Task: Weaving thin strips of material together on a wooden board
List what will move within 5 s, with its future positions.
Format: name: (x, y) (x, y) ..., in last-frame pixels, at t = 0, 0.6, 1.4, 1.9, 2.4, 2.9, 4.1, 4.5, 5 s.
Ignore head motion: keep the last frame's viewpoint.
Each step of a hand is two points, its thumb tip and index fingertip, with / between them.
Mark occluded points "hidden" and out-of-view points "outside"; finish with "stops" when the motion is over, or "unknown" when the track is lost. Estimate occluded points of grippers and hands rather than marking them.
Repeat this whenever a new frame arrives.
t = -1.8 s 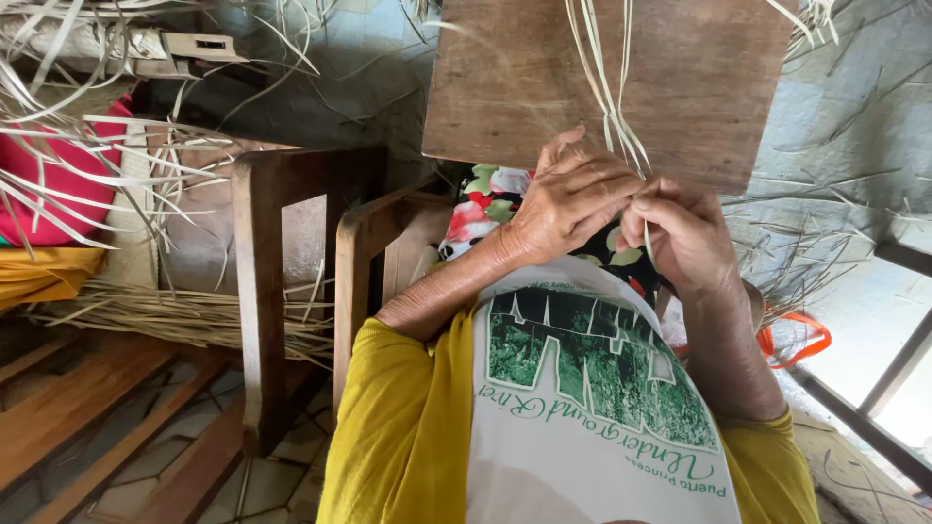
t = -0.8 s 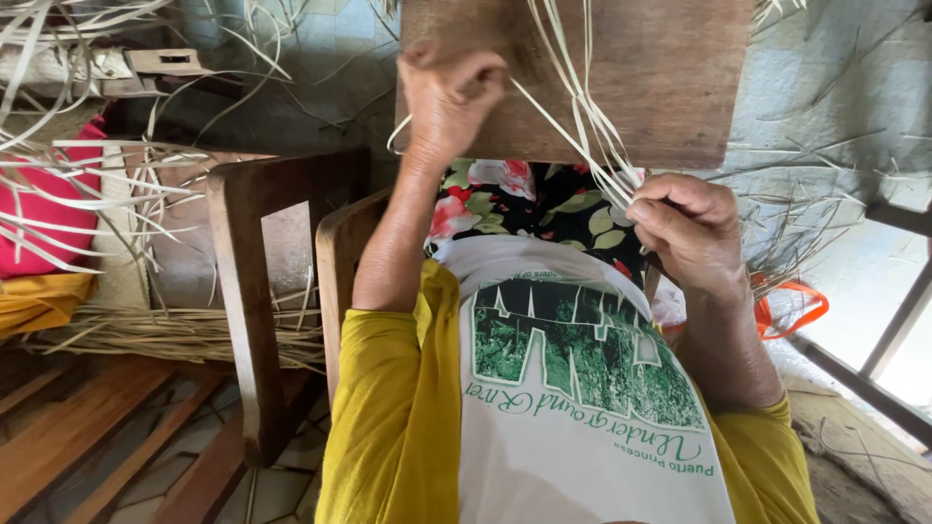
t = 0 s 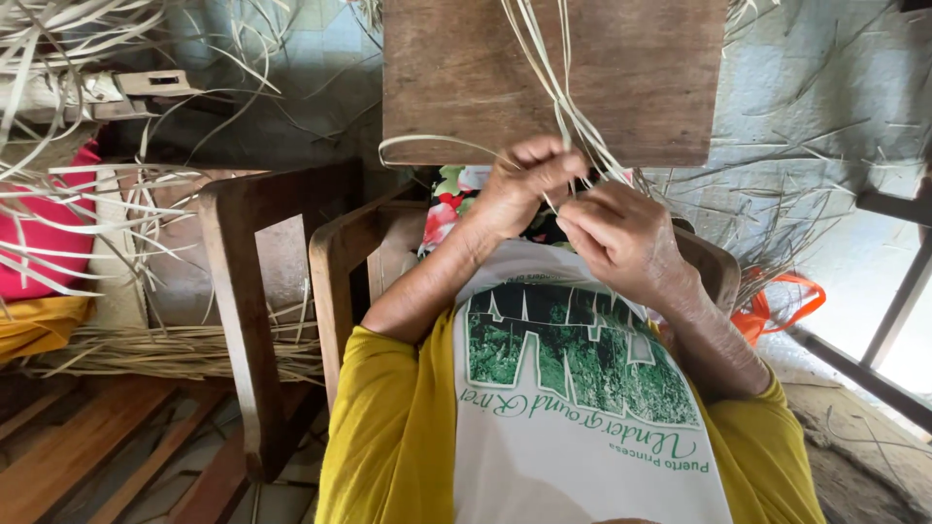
bunch of interwoven pale strips: (564, 102) (564, 102) (564, 102) (564, 102) (564, 102) (568, 102) (563, 103) (563, 103) (545, 133)
long thin pale strip: (498, 154) (444, 144) (480, 148) (550, 152) (543, 150) (557, 150) (545, 107) (556, 94) (558, 121)
left hand: (576, 157)/(580, 159) (312, 24)/(318, 32) (587, 167)/(579, 164) (514, 161)/(506, 174) (507, 161)/(506, 172) (531, 156)/(530, 160) (502, 118)/(508, 121) (508, 110)/(513, 114) (529, 128)/(540, 125)
right hand: (567, 215)/(557, 212) (695, 293)/(678, 275) (590, 160)/(585, 161) (683, 111)/(665, 123) (658, 126)/(676, 82) (592, 160)/(585, 148) (598, 213)/(586, 204) (552, 152)/(577, 123) (550, 149)/(560, 148)

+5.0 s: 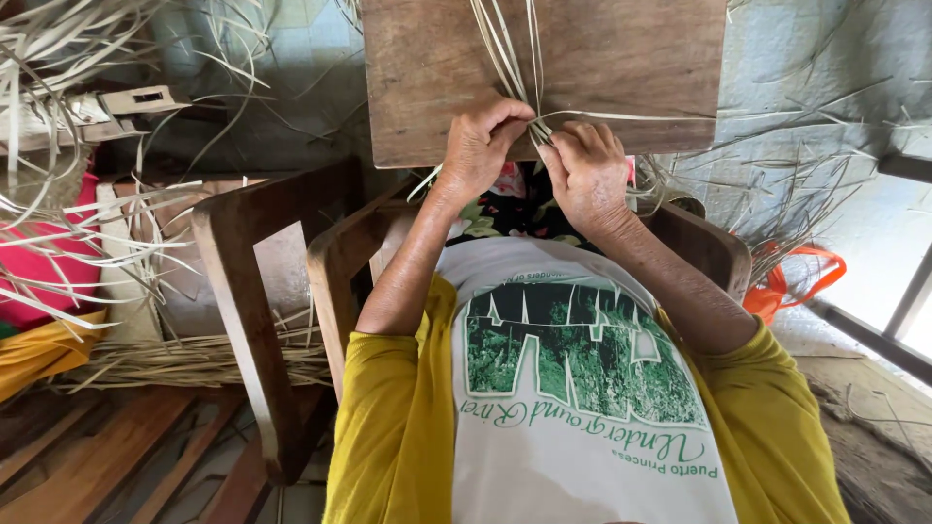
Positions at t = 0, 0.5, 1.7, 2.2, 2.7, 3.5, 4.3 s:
bunch of interwoven pale strips: (537, 128) (539, 125) (539, 107) stops
left hand: (521, 122)/(532, 120) (526, 121)/(529, 121) (530, 118)/(536, 111) (532, 112)/(530, 110) stops
right hand: (544, 144)/(554, 141) (548, 135)/(555, 136) (551, 111)/(539, 103) (559, 111)/(566, 100) (556, 125)/(558, 127) (550, 127)/(552, 130) outside

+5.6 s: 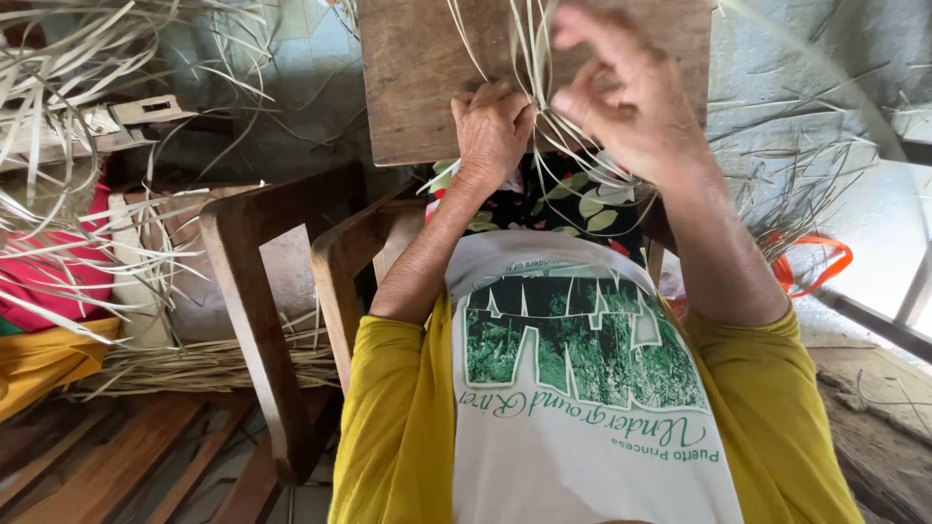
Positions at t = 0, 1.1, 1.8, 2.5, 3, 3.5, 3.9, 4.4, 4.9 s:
left hand: (527, 106)/(521, 122) (503, 49)/(507, 60) (543, 91)/(532, 91) (533, 104)/(525, 107) (518, 109)/(517, 115) (515, 110)/(514, 118) (510, 112)/(515, 119) (515, 106)/(514, 116) (512, 99)/(522, 106)
right hand: (561, 85)/(560, 32) (548, 123)/(539, 115) (549, 120)/(541, 114) (547, 123)/(540, 111) (547, 121)/(538, 110) stops

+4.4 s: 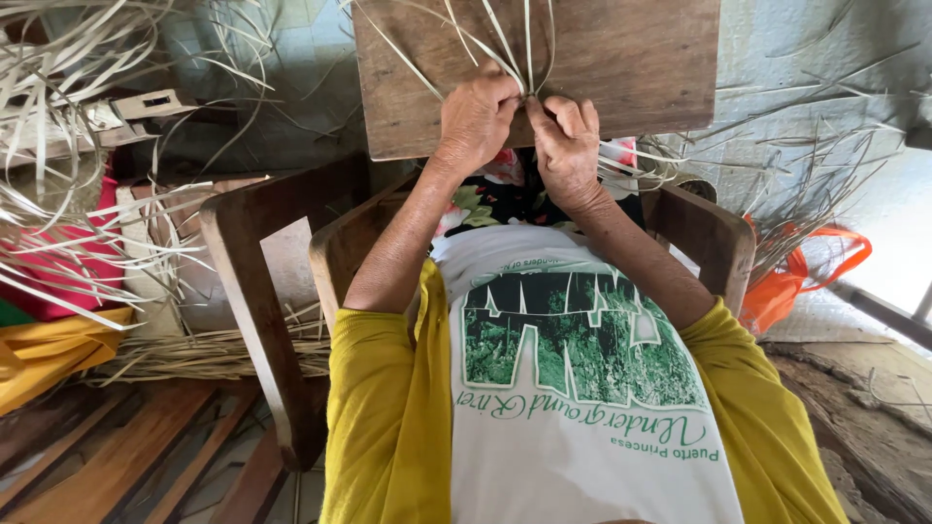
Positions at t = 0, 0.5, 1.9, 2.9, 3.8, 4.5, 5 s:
left hand: (514, 96)/(512, 107) (511, 89)/(521, 97) (524, 97)/(523, 101) (522, 93)/(528, 100) (529, 95)/(524, 101) stops
right hand: (542, 114)/(530, 96) (544, 112)/(531, 97) (548, 109)/(565, 68) (532, 127)/(537, 129) (553, 123)/(567, 119) (549, 121)/(564, 124) (542, 115)/(546, 131)

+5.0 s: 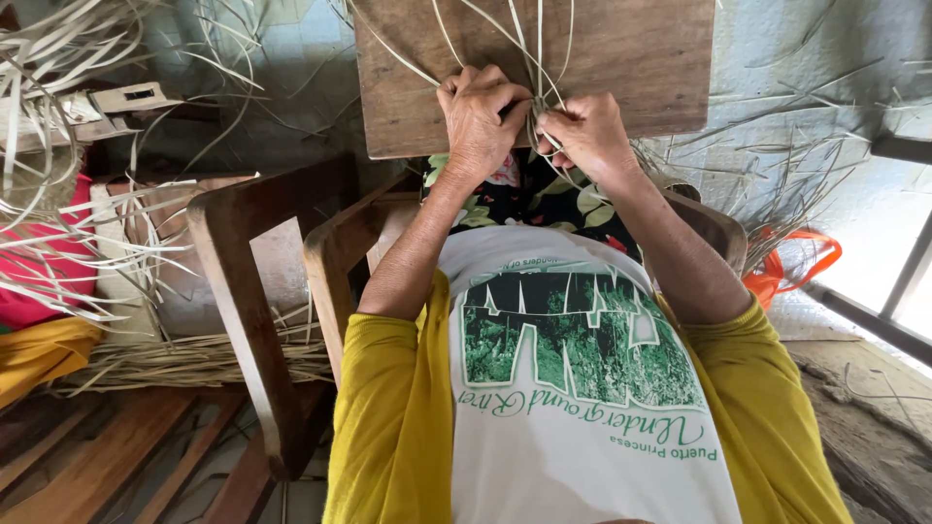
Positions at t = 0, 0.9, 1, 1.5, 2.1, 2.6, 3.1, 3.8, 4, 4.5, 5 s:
left hand: (531, 99)/(529, 103) (527, 99)/(524, 106) (523, 99)/(523, 105) (527, 97)/(524, 105) (529, 93)/(525, 105) (533, 98)/(524, 106) (531, 94)/(525, 101) (525, 89)/(524, 97) (519, 85)/(513, 98) outside (547, 80)/(515, 38)
right hand: (540, 119)/(544, 134) (544, 106)/(526, 89) (545, 96)/(533, 88) (544, 110)/(557, 113) (544, 113)/(546, 123) (594, 90)/(586, 85) (548, 117)/(556, 78) (534, 119)/(537, 90) (537, 122)/(539, 91) (543, 122)/(546, 95) (535, 129)/(532, 108)

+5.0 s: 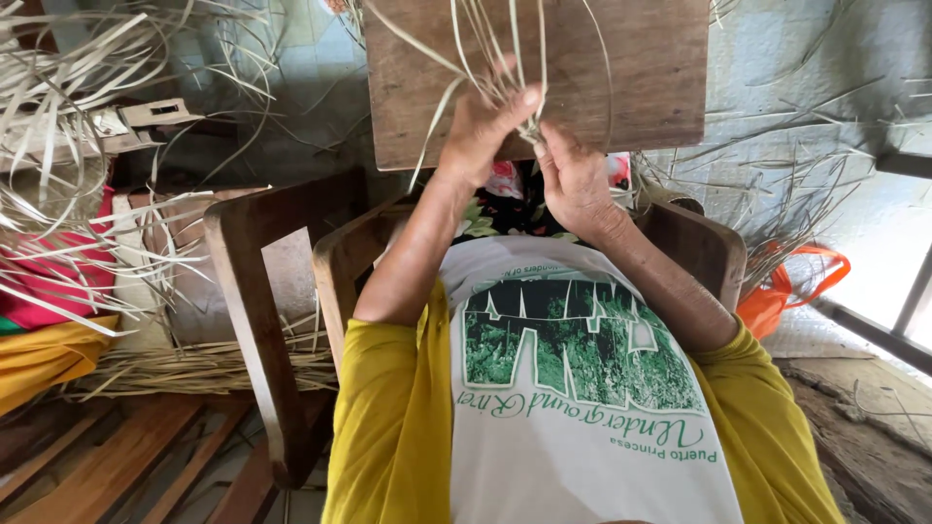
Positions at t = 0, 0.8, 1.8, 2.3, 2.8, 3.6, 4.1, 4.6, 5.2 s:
bunch of interwoven pale strips: (532, 131) (536, 125) (519, 112) (513, 116) (515, 111) (519, 107) (520, 111) (513, 114) (513, 114)
long thin pale strip: hidden hidden hidden hidden (562, 32) (543, 33) (590, 21) (460, 132) (468, 137)
left hand: (546, 98)/(517, 58) (490, 101)/(478, 94) (520, 104)/(508, 115) (521, 112)/(505, 122) (523, 109)/(509, 119) (523, 106)/(506, 116) (524, 117)/(507, 127) (476, 97)/(473, 132) (343, 26)/(339, 73)
right hand: (537, 144)/(534, 124) (540, 129)/(536, 123) (645, 171)/(658, 189) unknown

